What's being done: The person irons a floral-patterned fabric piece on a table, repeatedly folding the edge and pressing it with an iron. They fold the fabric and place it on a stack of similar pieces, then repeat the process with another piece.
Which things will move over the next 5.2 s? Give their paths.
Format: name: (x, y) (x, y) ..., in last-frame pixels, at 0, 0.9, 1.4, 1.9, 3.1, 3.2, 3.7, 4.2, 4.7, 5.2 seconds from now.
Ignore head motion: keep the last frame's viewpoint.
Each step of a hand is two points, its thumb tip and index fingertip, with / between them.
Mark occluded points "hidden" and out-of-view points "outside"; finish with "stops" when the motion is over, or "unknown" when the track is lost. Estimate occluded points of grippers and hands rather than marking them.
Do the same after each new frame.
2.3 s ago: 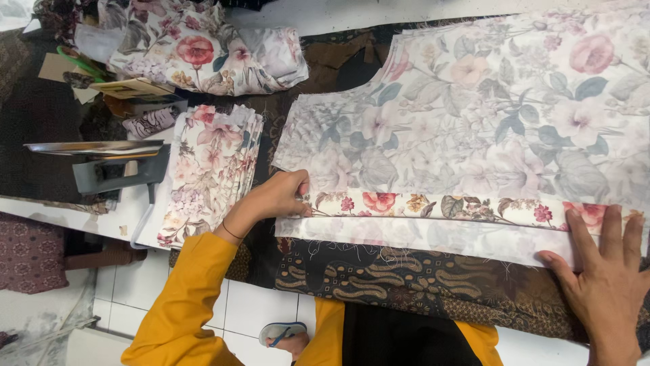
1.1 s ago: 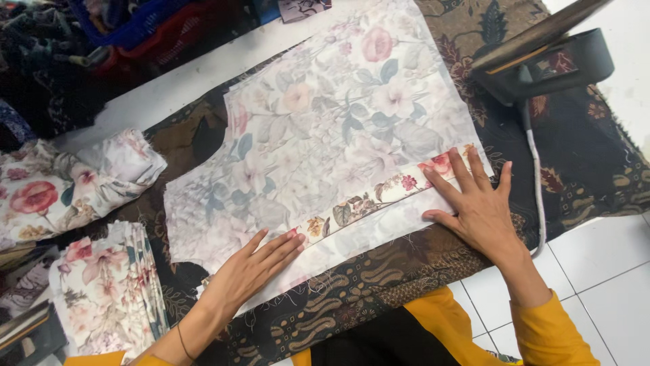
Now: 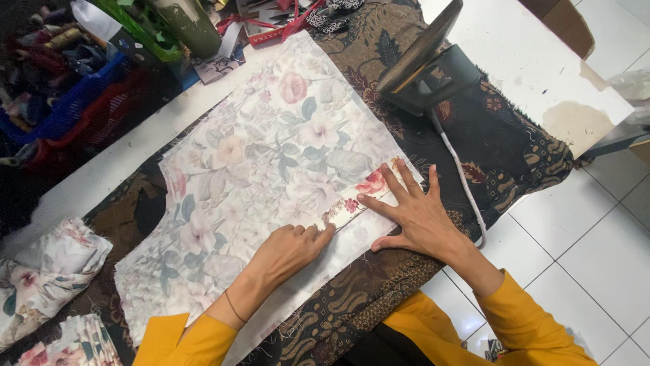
grey steel clothes iron: (429, 69) (429, 69) (439, 61) (440, 171) (387, 187) (394, 182) (395, 177) (396, 178) (379, 183) (366, 191)
floral fabric piece: (274, 188) (272, 185) (275, 183) (273, 193) (253, 200) (249, 204) (235, 212) (230, 212) (231, 207) (233, 206)
left hand: (310, 243)/(326, 224) (345, 226)/(379, 192) (357, 220)/(390, 191) (354, 224)/(384, 200) (267, 295)/(258, 280) (239, 315)/(233, 296) (194, 355)/(185, 327) (194, 362)/(177, 338) (193, 347)/(205, 308) outside/(215, 318)
right hand: (372, 255)/(361, 198) (398, 229)/(401, 174) (439, 84)/(445, 80) (428, 185)/(450, 163) (403, 193)/(390, 177) (410, 189)/(394, 173) (406, 184)/(396, 173) (407, 187)/(398, 175) (395, 199)/(392, 177) (379, 201)/(378, 178)

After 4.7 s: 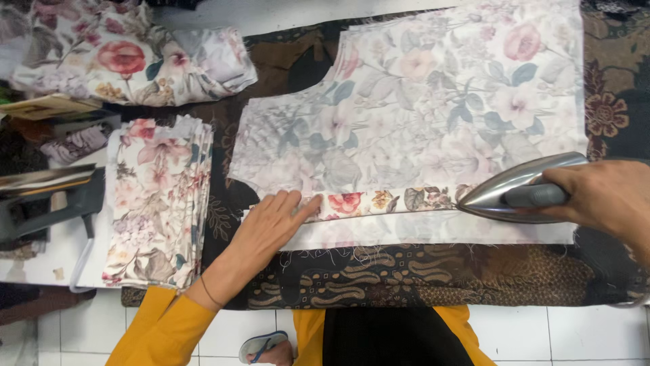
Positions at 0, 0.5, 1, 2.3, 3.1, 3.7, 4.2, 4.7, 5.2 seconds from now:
grey steel clothes iron: (528, 191) (521, 191) (470, 192) (307, 206) (407, 201) (364, 200) (327, 198) (460, 193) (548, 193)
floral fabric piece: (416, 124) (417, 124) (411, 123) (383, 137) (403, 127) (402, 131) (420, 125) (418, 134) (421, 126)
left hand: (282, 220)/(312, 196) (283, 244)/(313, 210) (282, 245)/(306, 209) (234, 253)/(232, 228) (284, 222)/(273, 214) (248, 225)/(250, 213) (261, 219)/(265, 207) (282, 219)/(270, 206) (282, 227)/(278, 217)
right hand: (540, 219)/(553, 195) (534, 212)/(551, 189) (478, 212)/(492, 190) (299, 227)/(316, 202) (403, 221)/(426, 198) (358, 218)/(376, 193) (314, 210)/(323, 199) (443, 212)/(459, 194) (530, 210)/(550, 188)

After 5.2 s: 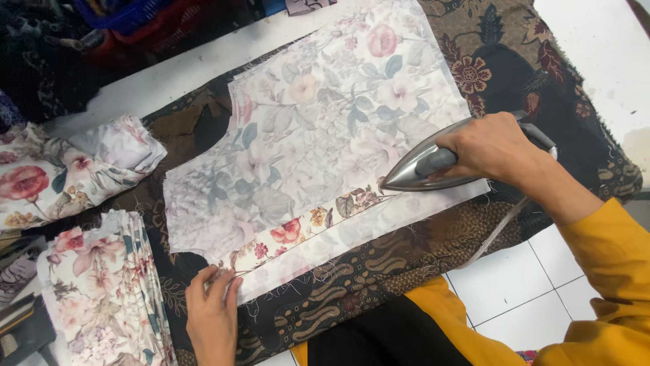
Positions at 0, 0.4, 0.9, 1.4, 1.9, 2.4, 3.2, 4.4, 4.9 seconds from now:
grey steel clothes iron: (442, 161) (485, 118) (542, 48) (529, 53) stops
floral fabric piece: (320, 144) (328, 147) (327, 149) (375, 121) (385, 112) (384, 116) (393, 108) (386, 165) (365, 156)
left hand: (238, 284)/(230, 275) (235, 285)/(234, 273) (217, 258)/(216, 248) (428, 135)/(438, 123) (389, 193)/(402, 168) (371, 220)/(376, 208) (360, 188)/(367, 176) (312, 163)/(291, 140) (303, 196)/(288, 186)
right hand: (438, 180)/(445, 156) (488, 121)/(495, 96) (552, 75)/(553, 66) (467, 152)/(482, 97) (472, 130)/(467, 118) (470, 162)/(466, 151) (459, 158)/(455, 142) (406, 123)/(406, 98) (407, 105)/(403, 92)

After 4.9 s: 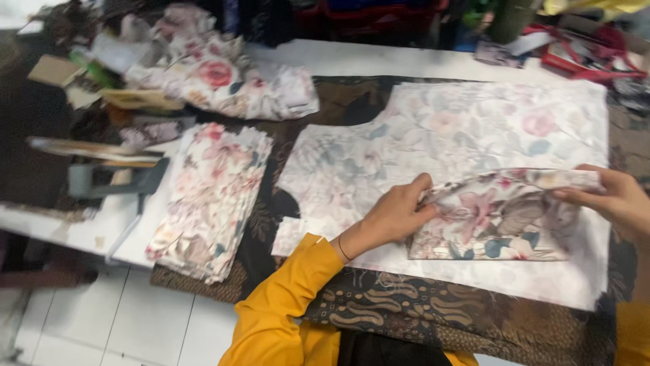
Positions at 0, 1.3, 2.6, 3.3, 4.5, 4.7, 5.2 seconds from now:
floral fabric piece: (493, 213) (178, 194) (377, 153) stops
floral fabric piece: (447, 153) (447, 153) (474, 181) (469, 181) (461, 181) stops
left hand: (437, 208)/(426, 193) (171, 249)/(133, 250) (349, 228)/(359, 220) (358, 225)/(355, 221) (375, 222)/(370, 202) (418, 227)/(411, 207) (465, 241)/(466, 232)
right hand: (562, 196)/(562, 183) (228, 133)/(210, 101) (462, 266)/(474, 240) (508, 277)/(526, 255) (618, 258)/(611, 258) (620, 256)/(609, 259) (606, 273)/(611, 276)

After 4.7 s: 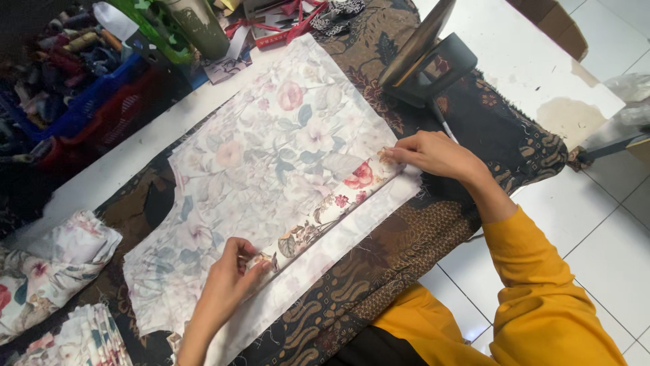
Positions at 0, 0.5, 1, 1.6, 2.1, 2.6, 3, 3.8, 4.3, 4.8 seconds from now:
left hand: (265, 265)/(249, 253) (302, 242)/(298, 234) (397, 232)/(381, 178) (396, 235)/(380, 186) (321, 232)/(306, 208) (246, 297)/(239, 288) (207, 339)/(200, 322) (190, 346)/(179, 329) (192, 348)/(178, 332) (195, 320)/(210, 282)
right hand: (389, 153)/(393, 155) (398, 168)/(406, 164) (399, 166)/(408, 163) (378, 203)/(372, 174) (365, 232)/(360, 188) (367, 240)/(358, 195) (367, 244)/(357, 200) (382, 234)/(378, 200) (382, 234)/(377, 199) (368, 246)/(358, 203)

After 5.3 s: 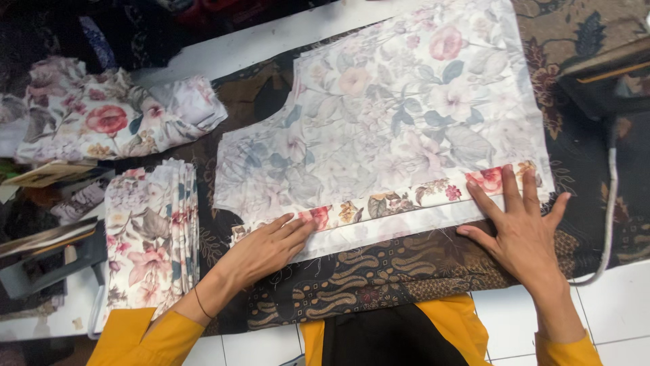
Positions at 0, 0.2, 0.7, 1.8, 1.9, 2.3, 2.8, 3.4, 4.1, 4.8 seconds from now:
grey steel clothes iron: (611, 83) (611, 83) (611, 83) (611, 83) (611, 83) (611, 83) (611, 83) (553, 186) (480, 188) (473, 187)
floral fabric piece: (386, 132) (381, 141) (376, 143) (375, 139) (376, 139) (377, 137) (376, 136) (365, 140) (360, 141) (352, 142)
left hand: (283, 249)/(305, 232) (305, 240)/(336, 224) (335, 229)/(351, 220) (411, 207)/(456, 195) (411, 207)/(469, 191) (414, 209)/(482, 189) (422, 209)/(483, 193) (428, 209)/(478, 196) (374, 226)/(355, 204) (264, 253)/(260, 229)
right hand: (458, 233)/(469, 186) (457, 234)/(470, 183) (453, 235)/(464, 184) (462, 236)/(484, 179) (472, 234)/(498, 177) (480, 235)/(507, 181) (599, 166)/outside (534, 188)/(579, 175) (477, 210)/(488, 184) (481, 205)/(485, 184)

